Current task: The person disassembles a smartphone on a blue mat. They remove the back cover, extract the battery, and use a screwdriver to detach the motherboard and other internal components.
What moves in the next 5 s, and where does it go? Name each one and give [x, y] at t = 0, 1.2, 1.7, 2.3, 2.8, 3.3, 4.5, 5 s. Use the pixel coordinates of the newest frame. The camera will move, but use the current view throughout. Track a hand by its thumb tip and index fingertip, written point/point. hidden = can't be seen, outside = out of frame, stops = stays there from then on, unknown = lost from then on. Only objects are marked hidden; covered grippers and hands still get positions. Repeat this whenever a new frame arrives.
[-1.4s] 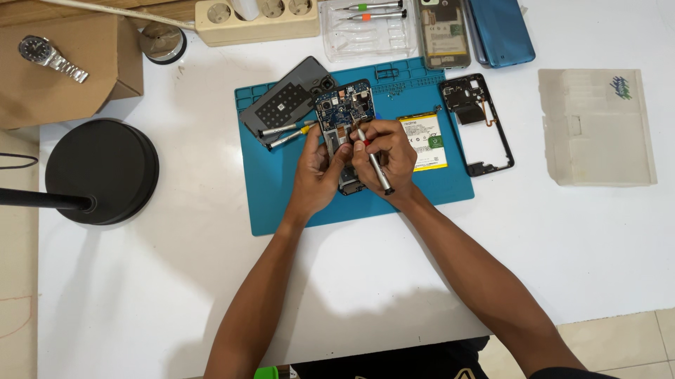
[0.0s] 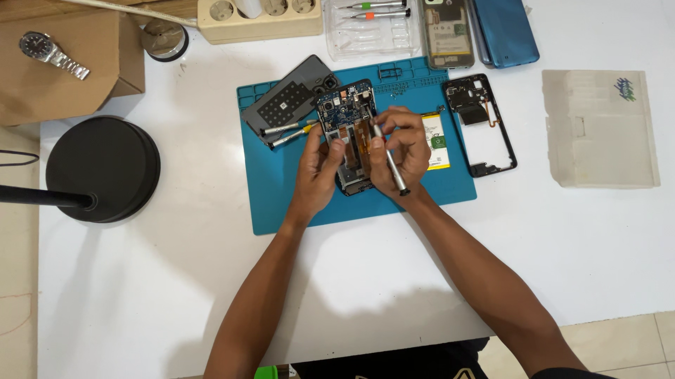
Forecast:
opened smartphone chassis with motherboard: [351, 136] [335, 157] stops
silver screwdriver with red band: [389, 158] [415, 137] [396, 130] [403, 147] [412, 146] [407, 144] stops
left hand: [339, 143]/[343, 126] [318, 153]/[328, 132] [324, 153]/[333, 133] [331, 154]/[330, 134] [329, 145]/[327, 131] [331, 148]/[327, 135] stops
right hand: [374, 136]/[388, 141] [464, 112]/[411, 115] [384, 104]/[386, 118] [385, 115]/[377, 133] [385, 123]/[395, 147] [379, 125]/[390, 147] stops

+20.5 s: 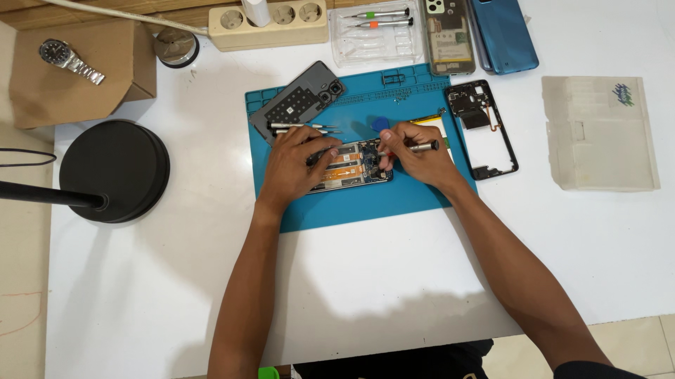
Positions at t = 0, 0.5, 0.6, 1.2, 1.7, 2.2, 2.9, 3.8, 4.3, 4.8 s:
left hand: [337, 153]/[337, 145] [337, 153]/[337, 145] [336, 154]/[337, 146] [336, 154]/[337, 145] [337, 153]/[337, 145] [336, 153]/[337, 145] [328, 147]/[329, 141] [325, 145]/[326, 137] [317, 141]/[320, 133] [295, 127]/[301, 118]

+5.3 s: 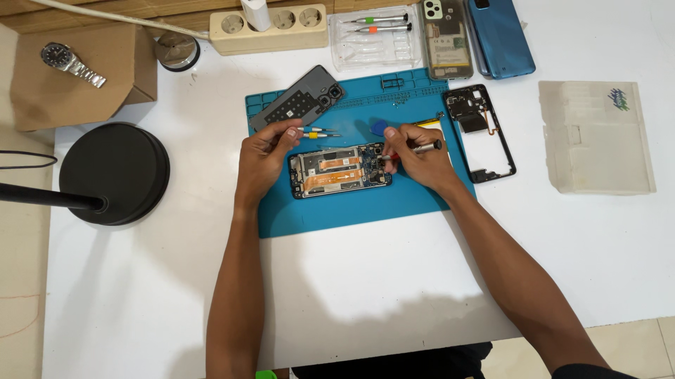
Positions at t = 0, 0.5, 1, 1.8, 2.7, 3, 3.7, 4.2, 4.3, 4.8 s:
opened smartphone chassis with motherboard: [341, 171] [342, 170] [341, 170] [364, 170] [376, 167] stops
silver screwdriver with red band: [411, 152] [414, 148] [414, 149] [457, 120] [342, 122] [311, 122] [300, 142] [312, 150] [313, 151] [331, 161]
left hand: [295, 130]/[301, 120] [318, 187]/[308, 147] [318, 202]/[309, 153] [336, 208]/[330, 153] [337, 148]/[342, 133] [323, 136]/[284, 89] [312, 148]/[270, 109] [326, 159]/[292, 121] [328, 161]/[296, 122] [337, 176]/[333, 145]
right hand: [388, 130]/[389, 155] [391, 126]/[394, 152] [388, 126]/[392, 152] [450, 84]/[441, 116] [338, 137]/[355, 116] [334, 207]/[346, 147] [325, 194]/[338, 155] [325, 195]/[339, 155] [326, 196]/[340, 155] [332, 196]/[342, 150]

